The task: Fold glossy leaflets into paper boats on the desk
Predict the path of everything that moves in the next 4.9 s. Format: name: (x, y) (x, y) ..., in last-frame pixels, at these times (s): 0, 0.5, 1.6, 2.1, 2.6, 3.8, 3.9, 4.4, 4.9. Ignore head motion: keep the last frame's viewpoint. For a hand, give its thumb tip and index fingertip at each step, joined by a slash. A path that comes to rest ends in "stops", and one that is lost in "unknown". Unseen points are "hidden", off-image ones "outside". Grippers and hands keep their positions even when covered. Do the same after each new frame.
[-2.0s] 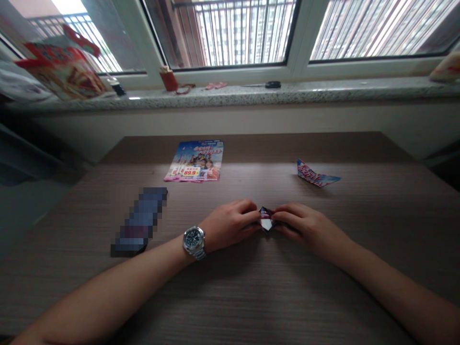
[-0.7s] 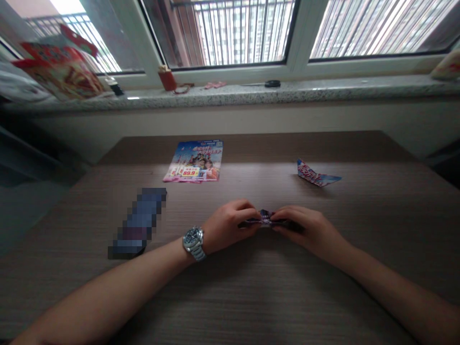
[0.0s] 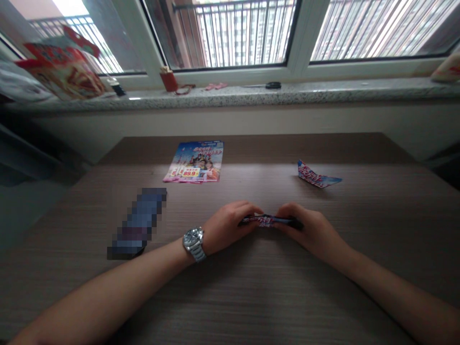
glossy leaflet paper boat: (267, 221) (266, 219) (267, 212) (266, 214) (270, 225) (269, 221) (270, 223) (270, 221) (266, 220)
left hand: (259, 224)/(263, 215) (257, 218)/(261, 217) (256, 221)/(268, 212) (260, 220)/(261, 216) (266, 228)/(265, 226) (262, 223)/(262, 221) (262, 223)/(262, 222) (260, 223)/(263, 219) (256, 218)/(261, 216)
right hand: (278, 224)/(278, 221) (277, 222)/(270, 218) (278, 221)/(266, 213) (280, 223)/(267, 216) (276, 227)/(273, 226) (279, 225)/(271, 220) stops

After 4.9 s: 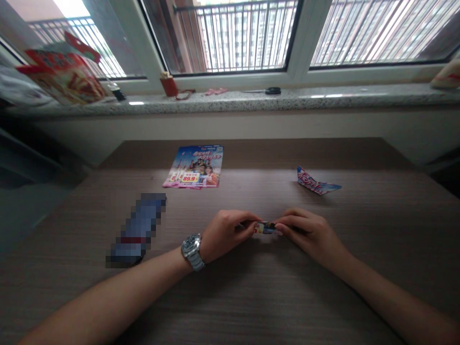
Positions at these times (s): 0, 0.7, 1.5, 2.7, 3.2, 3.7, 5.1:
glossy leaflet paper boat: (266, 228) (270, 217) (268, 218) (268, 228) (266, 228) (267, 221) (271, 223)
left hand: (256, 226)/(261, 224) (265, 247)/(270, 216) (256, 246)/(265, 217) (259, 235)/(262, 231) (257, 226)/(265, 223) (260, 231)/(265, 217) (270, 239)/(270, 224)
right hand: (280, 227)/(274, 230) (276, 219)/(268, 210) (277, 236)/(272, 206) (280, 226)/(271, 219) (277, 234)/(268, 222) (278, 229)/(276, 204) (274, 234)/(270, 222)

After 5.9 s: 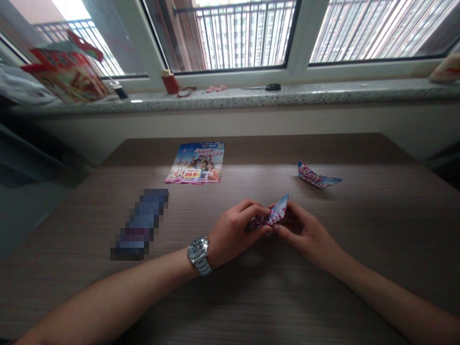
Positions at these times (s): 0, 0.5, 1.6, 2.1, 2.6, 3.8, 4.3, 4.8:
left hand: (271, 230)/(271, 216) (269, 229)/(271, 216) (265, 227)/(271, 213) (262, 227)/(270, 209) (265, 227)/(270, 208) (262, 223)/(266, 211) (256, 217)/(257, 214) (257, 216)/(259, 211)
right hand: (273, 227)/(269, 212) (276, 228)/(271, 215) (269, 228)/(272, 219) (273, 230)/(272, 217) (272, 230)/(273, 218) (284, 226)/(281, 217) (284, 229)/(279, 223) (288, 220)/(284, 219)

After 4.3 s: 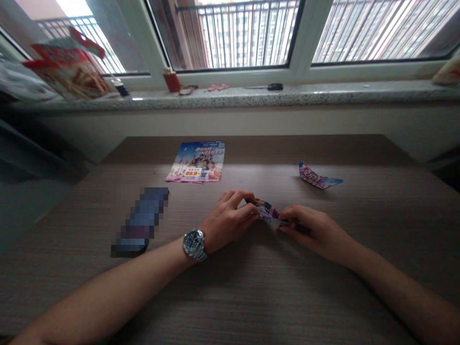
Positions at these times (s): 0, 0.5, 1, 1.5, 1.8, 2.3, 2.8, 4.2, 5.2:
glossy leaflet paper boat: (268, 213) (271, 213) (271, 211) (272, 211) (272, 207) (272, 193) (272, 200) (267, 208) (269, 217)
glossy leaflet paper boat with blue tips: (318, 177) (318, 177) (318, 177) (317, 177) (311, 182) (276, 209) (275, 213) (285, 195) (272, 205)
left hand: (257, 216)/(258, 213) (257, 216)/(260, 210) (253, 213)/(258, 211) (254, 212)/(257, 210) (253, 208)/(257, 206) (250, 197)/(253, 195) (251, 201)/(257, 198) (252, 210)/(258, 207) (260, 208)/(258, 198)
right hand: (285, 229)/(279, 223) (288, 220)/(284, 219) (300, 205)/(295, 199) (323, 182)/(325, 175) (317, 186)/(316, 183) (291, 216)/(285, 213) (285, 220)/(291, 208) (303, 203)/(301, 201) (295, 214)/(290, 213)

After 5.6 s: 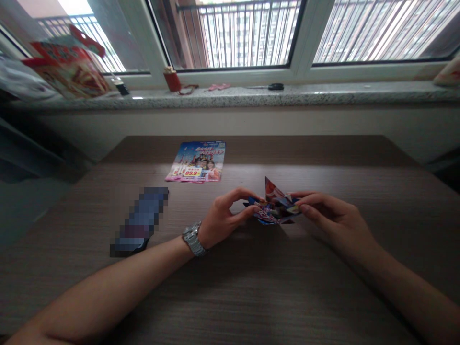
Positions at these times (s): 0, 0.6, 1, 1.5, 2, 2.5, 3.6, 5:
glossy leaflet paper boat: (268, 216) (270, 212) (272, 210) (266, 211) (271, 216) (270, 214) (275, 224) (273, 221)
glossy leaflet paper boat with blue tips: (280, 198) (301, 188) (304, 195) (290, 204) (285, 203) (284, 201) (280, 202) (276, 203)
left hand: (259, 209)/(260, 200) (258, 210)/(257, 199) (260, 214)/(260, 200) (262, 217)/(262, 205) (261, 218)/(276, 204) (261, 217)/(269, 204) (263, 215)/(263, 204) (262, 213)/(261, 203)
right hand: (302, 208)/(297, 209) (308, 199)/(308, 184) (313, 208)/(311, 192) (291, 223)/(282, 213) (293, 218)/(283, 210) (297, 213)/(289, 200) (297, 214)/(291, 208) (293, 215)/(283, 202)

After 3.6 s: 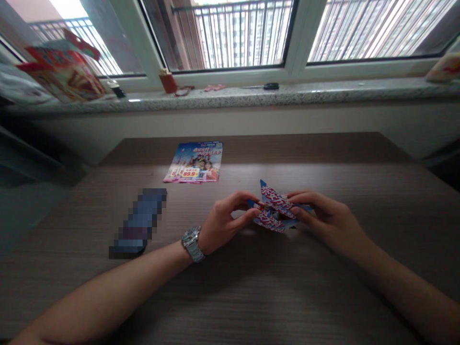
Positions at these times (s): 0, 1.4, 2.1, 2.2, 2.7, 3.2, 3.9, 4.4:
glossy leaflet paper boat with blue tips: (277, 200) (273, 201) (269, 209) (270, 207) (272, 210) (272, 211) (273, 210) (278, 201)
left hand: (260, 214)/(260, 202) (259, 211)/(258, 201) (257, 212)/(257, 191) (256, 209)/(253, 194) (262, 225)/(264, 200) (263, 226)/(263, 206) (262, 225)/(263, 206) (256, 216)/(254, 187)
right hand: (293, 212)/(287, 206) (290, 213)/(279, 200) (277, 236)/(270, 209) (278, 233)/(274, 201) (285, 224)/(278, 203) (285, 223)/(279, 206) (289, 223)/(282, 200) (298, 208)/(293, 198)

